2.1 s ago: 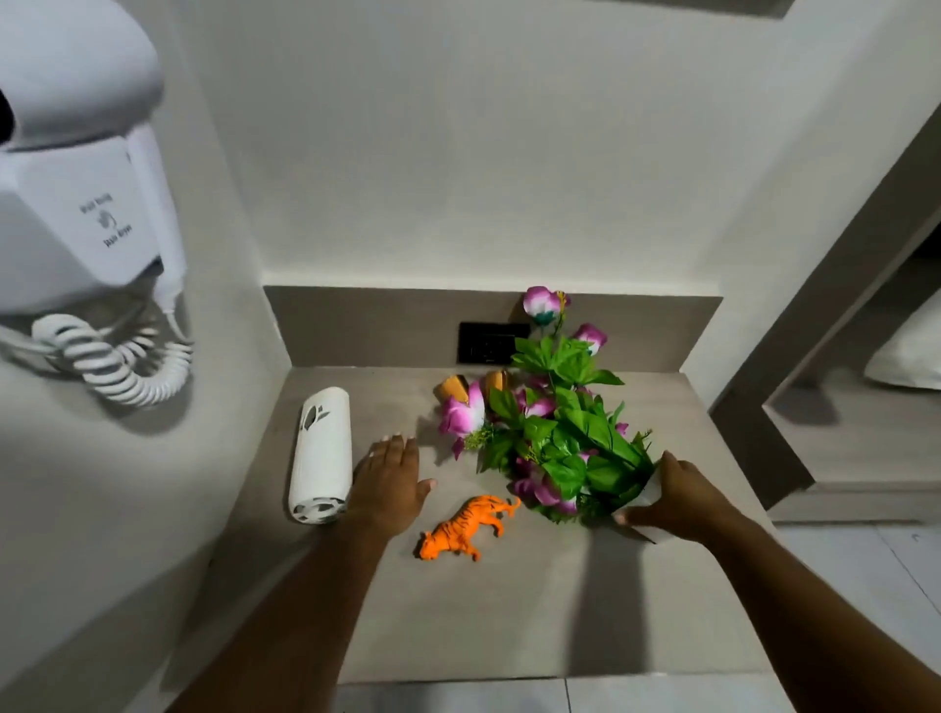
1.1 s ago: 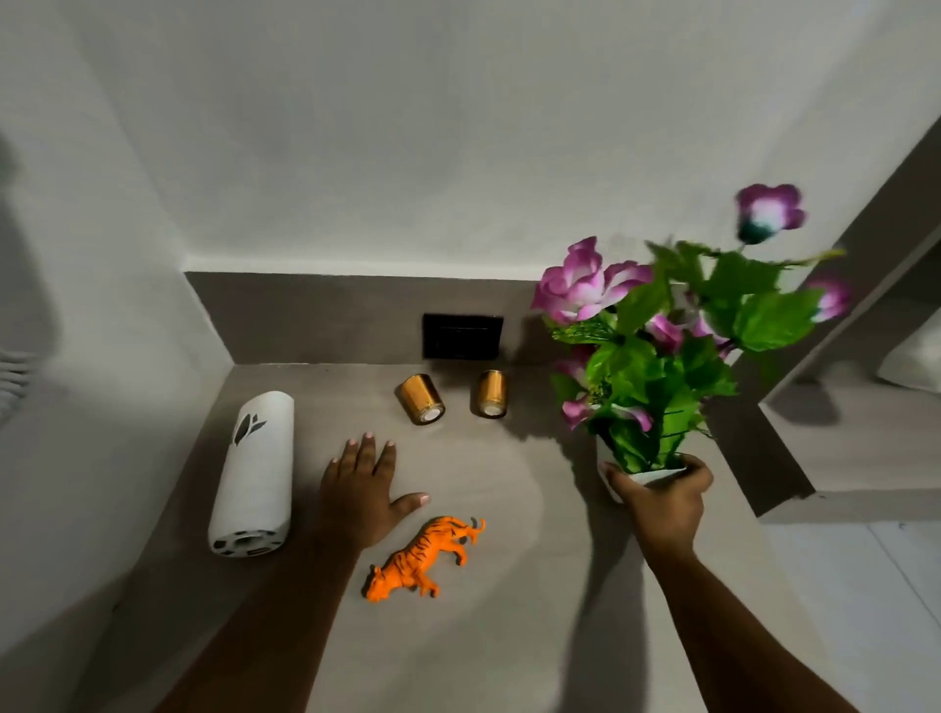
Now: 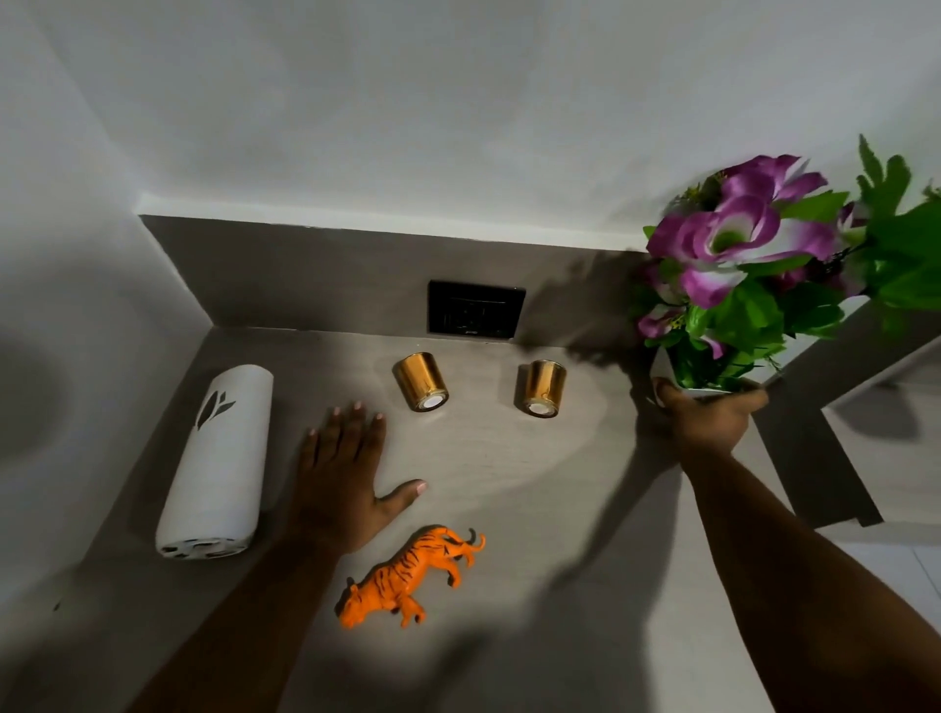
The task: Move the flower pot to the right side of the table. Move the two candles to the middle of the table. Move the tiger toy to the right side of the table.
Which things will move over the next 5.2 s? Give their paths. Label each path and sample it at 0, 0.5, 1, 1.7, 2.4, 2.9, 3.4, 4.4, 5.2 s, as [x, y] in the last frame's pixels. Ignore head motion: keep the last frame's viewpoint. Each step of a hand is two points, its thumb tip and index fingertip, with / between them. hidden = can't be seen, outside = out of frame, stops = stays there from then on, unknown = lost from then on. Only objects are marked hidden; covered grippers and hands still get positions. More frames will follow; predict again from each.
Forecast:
gold candle: [421, 381] [421, 381] [427, 375] [421, 349] stops
gold candle: [543, 388] [543, 388] [523, 386] [502, 357] stops
orange toy tiger: [406, 575] [406, 575] [406, 575] [406, 575] [400, 587] [519, 493] [561, 449] [617, 387] [616, 389]
left hand: [418, 484]/[377, 419] [416, 469]/[377, 418] [450, 377]/[414, 380] [444, 367]/[413, 338] [389, 483]/[367, 433] [407, 487]/[376, 431] [430, 484]/[394, 426] [431, 485]/[394, 426] [251, 420]/[212, 392]
right hand: [661, 379]/[735, 380] [578, 380]/[611, 389] [503, 382]/[533, 390] [477, 371]/[508, 349] [424, 573]/[401, 549] [531, 496]/[538, 478] [613, 446]/[630, 419] [617, 411]/[625, 409] [418, 520]/[475, 459]

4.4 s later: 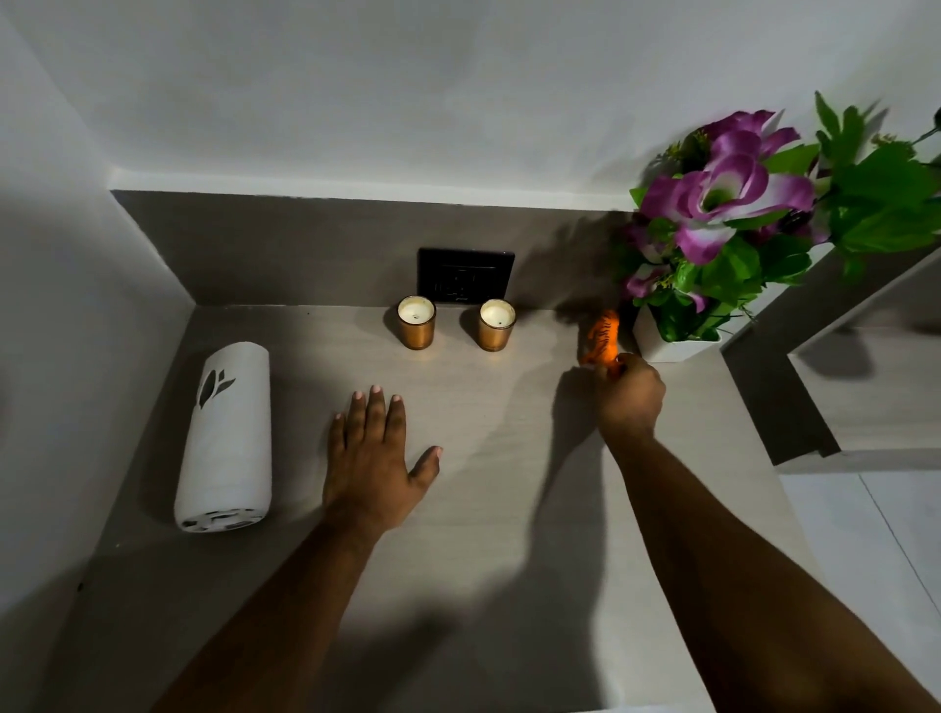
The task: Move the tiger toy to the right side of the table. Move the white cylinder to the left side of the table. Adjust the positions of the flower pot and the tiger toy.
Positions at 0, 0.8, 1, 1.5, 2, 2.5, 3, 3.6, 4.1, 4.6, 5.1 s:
white cylinder with leaf motif: [225, 437] [231, 439] [228, 441] [209, 329] [197, 314] stops
left hand: [435, 446]/[393, 395] [253, 396]/[210, 371] [274, 428]/[248, 426] [265, 335]/[180, 318] [265, 329]/[168, 317] [455, 465]/[422, 409] [473, 452]/[430, 394] [473, 456]/[430, 399] [474, 454]/[430, 397] [449, 405]/[407, 366] [441, 321]/[410, 305]
right hand: [605, 366]/[613, 364] [426, 479]/[475, 420] [423, 479]/[469, 417] [415, 470]/[464, 406] [417, 468]/[464, 405] [547, 444]/[582, 428] [649, 340]/[721, 335] [657, 333]/[723, 322] [592, 349]/[605, 347] [530, 338]/[573, 311] [485, 322]/[512, 309]

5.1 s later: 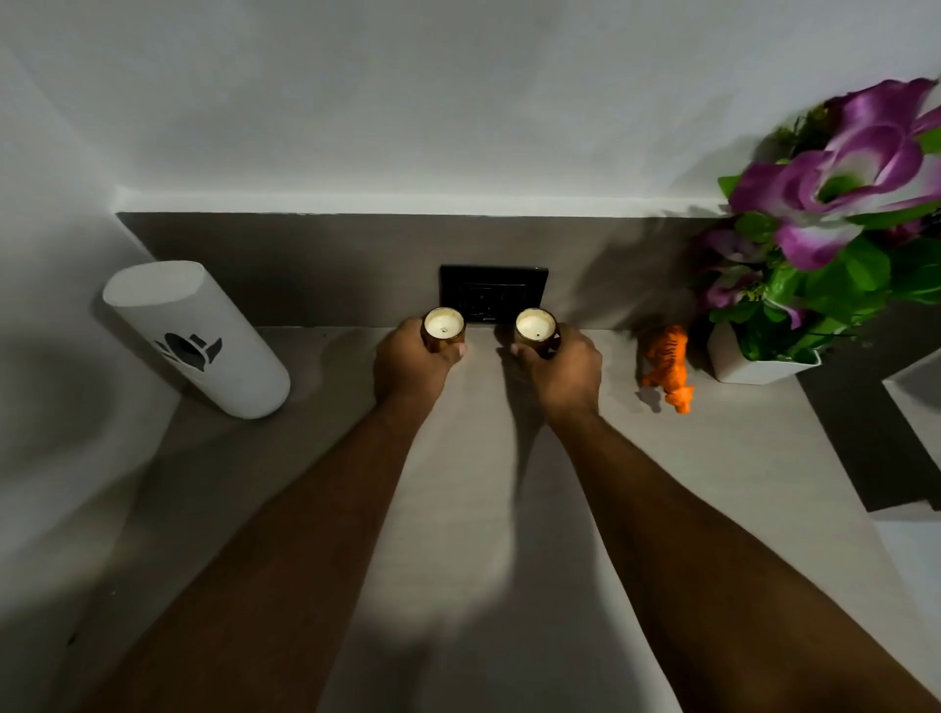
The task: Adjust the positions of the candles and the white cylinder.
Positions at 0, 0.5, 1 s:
white cylinder with leaf motif: [197, 340] [197, 340] [184, 311]
left hand: [465, 345]/[432, 327] [335, 474]/[282, 438] [274, 346]/[182, 344]
right hand: [515, 346]/[545, 331] [437, 502]/[487, 426] [435, 498]/[485, 423]

